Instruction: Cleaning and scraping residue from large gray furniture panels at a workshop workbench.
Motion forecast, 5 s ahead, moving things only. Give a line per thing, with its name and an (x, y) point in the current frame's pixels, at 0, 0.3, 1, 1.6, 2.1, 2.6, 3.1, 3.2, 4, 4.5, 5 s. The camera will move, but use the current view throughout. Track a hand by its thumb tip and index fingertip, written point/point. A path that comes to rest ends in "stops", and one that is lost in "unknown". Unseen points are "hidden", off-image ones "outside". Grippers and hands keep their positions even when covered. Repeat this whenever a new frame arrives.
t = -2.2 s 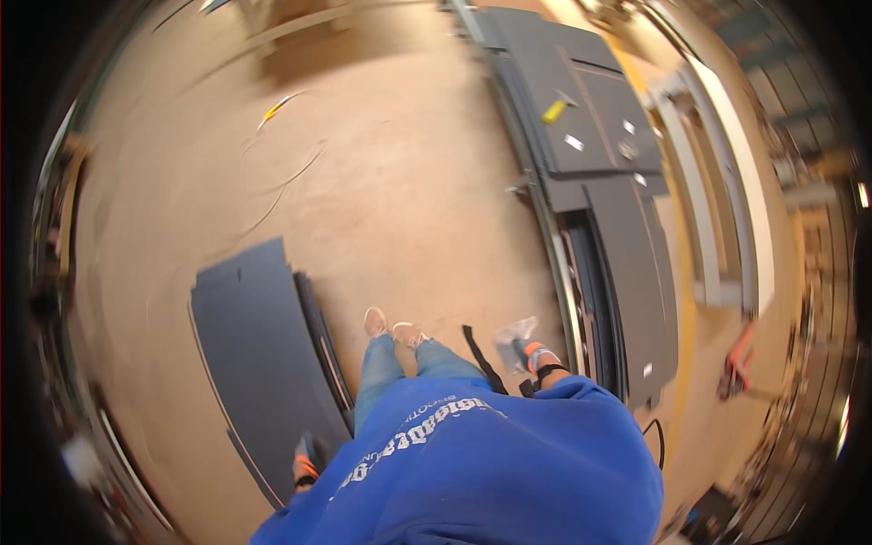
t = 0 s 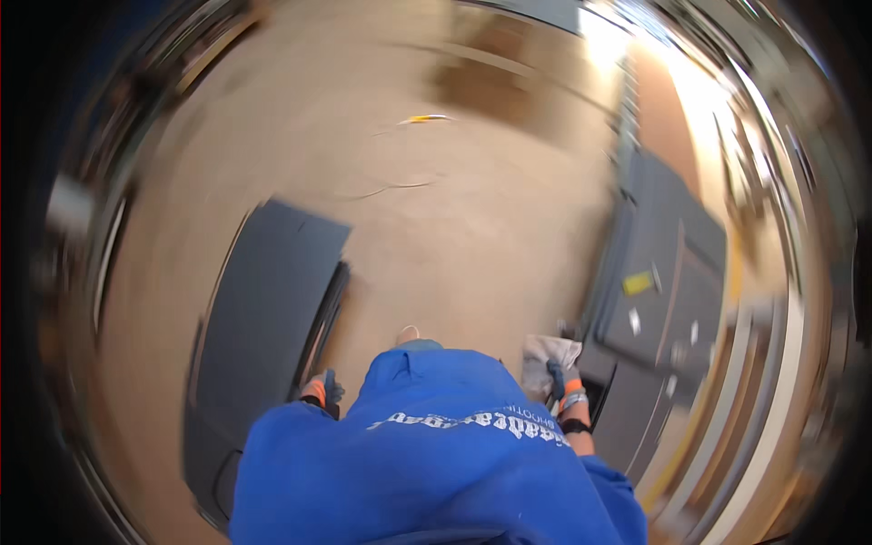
white cleaning rag: (545, 361) (534, 496) (453, 482) (497, 506) (501, 507) (495, 498) (478, 500) (477, 499) (453, 537) outside outside
long gray grooved panel: (629, 425) (629, 425) (629, 425) (629, 425) (584, 487) (587, 483) (586, 489) (589, 490) (564, 512) (533, 511) (531, 492)
left hand: (335, 363)/(340, 374) (414, 271)/(407, 275) (590, 380)/(589, 363) (582, 425)/(566, 424) (564, 436)/(550, 434) (549, 436)/(534, 435) (545, 449)/(535, 443) (543, 453)/(532, 445) (571, 495)/(582, 482) (540, 514)/(556, 508) (546, 504)/(560, 501)
right hand: (549, 358)/(551, 357) (537, 499)/(533, 493) (453, 494)/(449, 483) (496, 512)/(488, 504) (501, 522)/(501, 510) (500, 511)/(501, 501) (485, 510)/(485, 501) (484, 510)/(484, 503) outside/(448, 538) outside outside

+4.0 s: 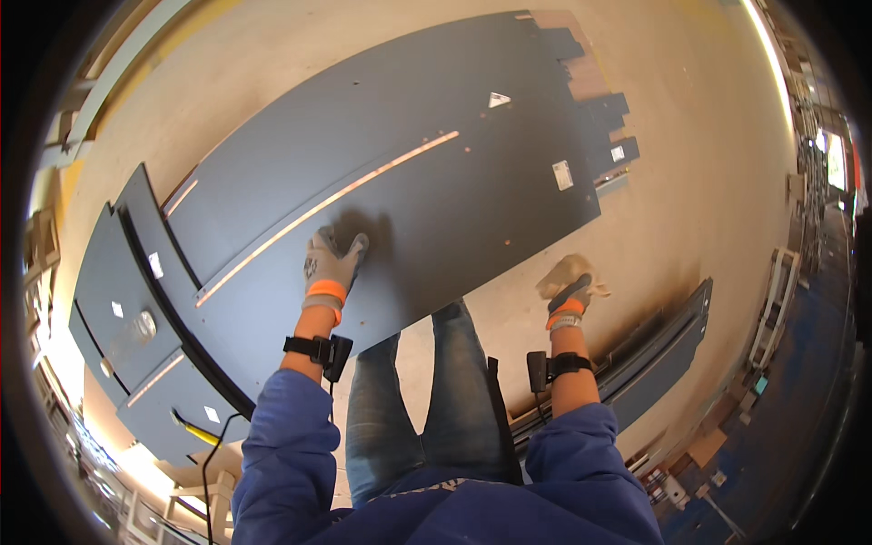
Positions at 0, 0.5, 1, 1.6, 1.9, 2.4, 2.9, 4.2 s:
white cleaning rag: (567, 277) (578, 184) (584, 200) (569, 150) (429, 139) (399, 149) (313, 197) (237, 257)
long gray grooved panel: (402, 245) (458, 195) (448, 198) (448, 207) (436, 211) (387, 238) (335, 272) (304, 287)
left hand: (365, 243)/(333, 234) (439, 215)/(405, 188) (415, 222)/(389, 198) (419, 210)/(395, 196) (434, 217)/(399, 196) (408, 225)/(384, 216) (293, 323)/(269, 332) (305, 320)/(284, 319)
right hand: (589, 274)/(572, 274) (557, 174)/(567, 168) (559, 193)/(579, 189) (551, 154)/(563, 143) (430, 156)/(424, 139) (398, 175)/(390, 148) (296, 229)/(299, 204) (244, 284)/(233, 264)

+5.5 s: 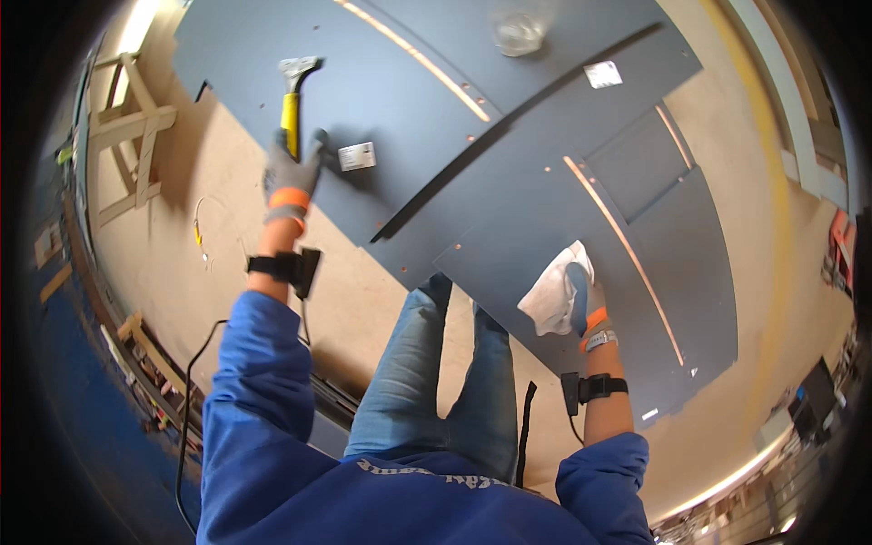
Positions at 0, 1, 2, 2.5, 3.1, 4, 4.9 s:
white cleaning rag: (557, 290) (544, 285) (536, 281) (538, 282) (539, 281) (535, 276) (535, 271)
yellow-handled metal scraper: (292, 106) (432, 137) (542, 135) (542, 137) (569, 158) (590, 178) (630, 228)
long gray grooved panel: (579, 300) (593, 307) stops
left hand: (327, 139)/(296, 135) (392, 159)/(407, 118) (494, 125)/(521, 109) (496, 127)/(510, 116) (523, 143)/(538, 133) (552, 168)/(559, 152) (594, 213)/(601, 199)
right hand: (571, 266)/(567, 283) (570, 268)/(558, 283) (564, 269)/(548, 282) (565, 268)/(549, 280) (567, 265)/(550, 281) (563, 264)/(547, 277) (561, 259)/(544, 271)

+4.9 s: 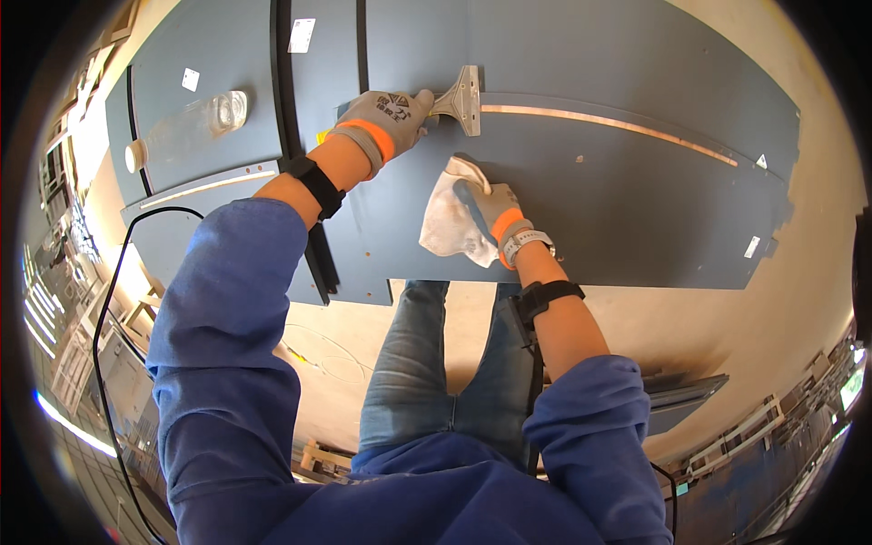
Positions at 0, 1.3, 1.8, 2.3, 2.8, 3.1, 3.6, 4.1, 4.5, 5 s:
white cleaning rag: (456, 213) (626, 242) (622, 242) (666, 254) (665, 249) (660, 250) (655, 253) stops
yellow-handled metal scraper: (435, 108) (593, 110) (647, 117) (678, 126) (702, 133) (728, 152) (757, 166) (723, 148) (745, 159) (770, 181)
long gray grooved panel: (548, 188) (643, 207) (693, 216) (707, 224) (716, 234) (744, 245) (779, 256) (773, 256) (770, 243) (773, 246)
left hand: (416, 128)/(410, 110) (576, 124)/(567, 103) (630, 127)/(628, 104) (666, 133)/(668, 110) (690, 139)/(688, 119) (717, 156)/(715, 137) (751, 171)/(748, 155) (722, 158)/(716, 140) (742, 169)/(737, 151) (767, 187)/(763, 167)
right hand: (462, 183)/(475, 200) (649, 223)/(634, 234) (648, 228)/(631, 239) (687, 242)/(673, 249) (683, 237)/(670, 246) (678, 237)/(663, 245) (672, 237)/(651, 248) (666, 238)/(646, 245) stops

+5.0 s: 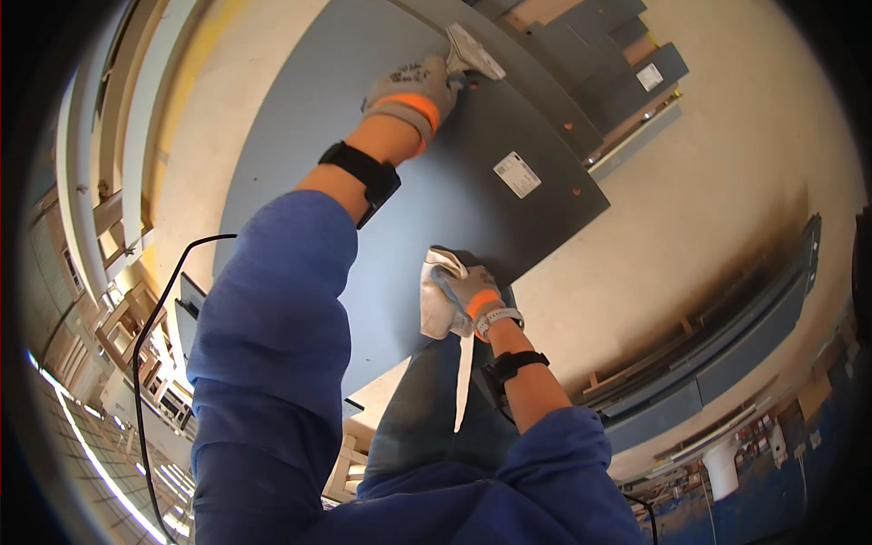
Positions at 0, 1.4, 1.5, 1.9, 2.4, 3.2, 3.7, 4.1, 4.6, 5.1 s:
white cleaning rag: (444, 293) (651, 253) (655, 252) (672, 244) (685, 217) (705, 206) (687, 210) (675, 206) (693, 198) (733, 183)
yellow-handled metal scraper: (455, 67) (618, 235) (622, 232) (613, 233) (608, 217) (522, 136) (467, 89) (420, 69) (464, 207) (576, 373)
long gray grooved panel: (384, 245) (388, 267) stops
left hand: (452, 84)/(427, 78) (636, 257)/(607, 253) (641, 252)/(612, 249) (634, 248)/(611, 252) (629, 225)/(614, 233) (543, 139)/(533, 157) (487, 89)/(476, 109) (454, 76)/(443, 94) (496, 216)/(475, 227) (583, 367)/(587, 369)
right hand: (436, 273)/(452, 277) (647, 235)/(655, 243) (651, 234)/(660, 241) (664, 220)/(673, 227) (675, 191)/(683, 198) (699, 173)/(706, 190) (687, 175)/(690, 197) (675, 172)/(676, 189) (691, 164)/(696, 179) (723, 164)/(720, 162)

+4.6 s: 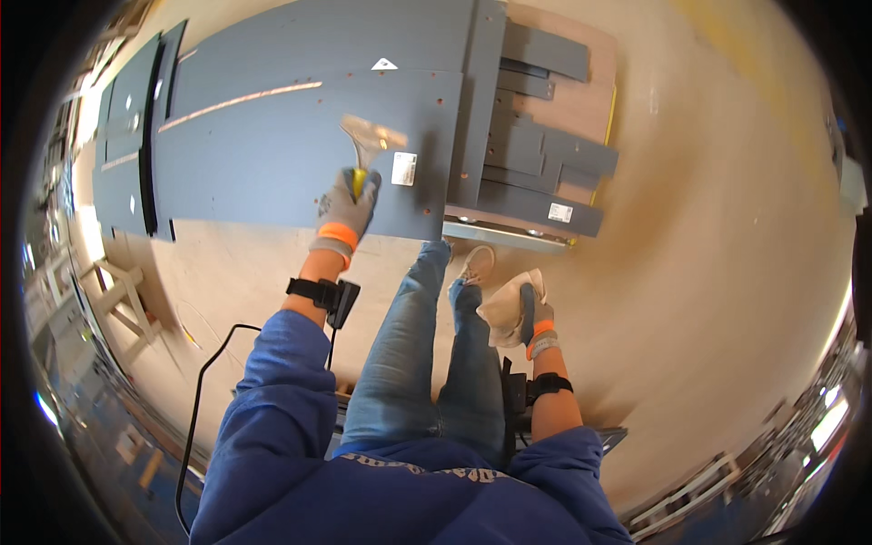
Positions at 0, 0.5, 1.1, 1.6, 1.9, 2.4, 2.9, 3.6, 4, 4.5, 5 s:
white cleaning rag: (511, 308) (554, 331) (323, 271) (225, 251) (222, 248) (213, 295) (210, 298) (209, 298) (210, 296) (223, 303) (222, 302)
yellow-handled metal scraper: (364, 159) (331, 353) (242, 331) (162, 268) (164, 239) (175, 215) (175, 217) (173, 217) (174, 215) (181, 211) (193, 207)
left hand: (373, 180)/(357, 177) (339, 352)/(341, 359) (246, 338)/(252, 341) (162, 279)/(161, 273) (161, 248)/(160, 244) (169, 225)/(173, 204) (166, 228)/(172, 211) (166, 228)/(172, 209) (166, 227)/(173, 208) (173, 222)/(180, 204) (186, 218)/(193, 199)
right hand: (528, 283)/(527, 301) (557, 311)/(558, 312) (306, 272)/(339, 256) (213, 241)/(235, 238) (212, 234)/(234, 234) (214, 283)/(224, 294) (213, 289)/(221, 296) (211, 288)/(218, 294) (213, 287)/(221, 292) (228, 297)/(235, 301) (226, 296)/(234, 301)

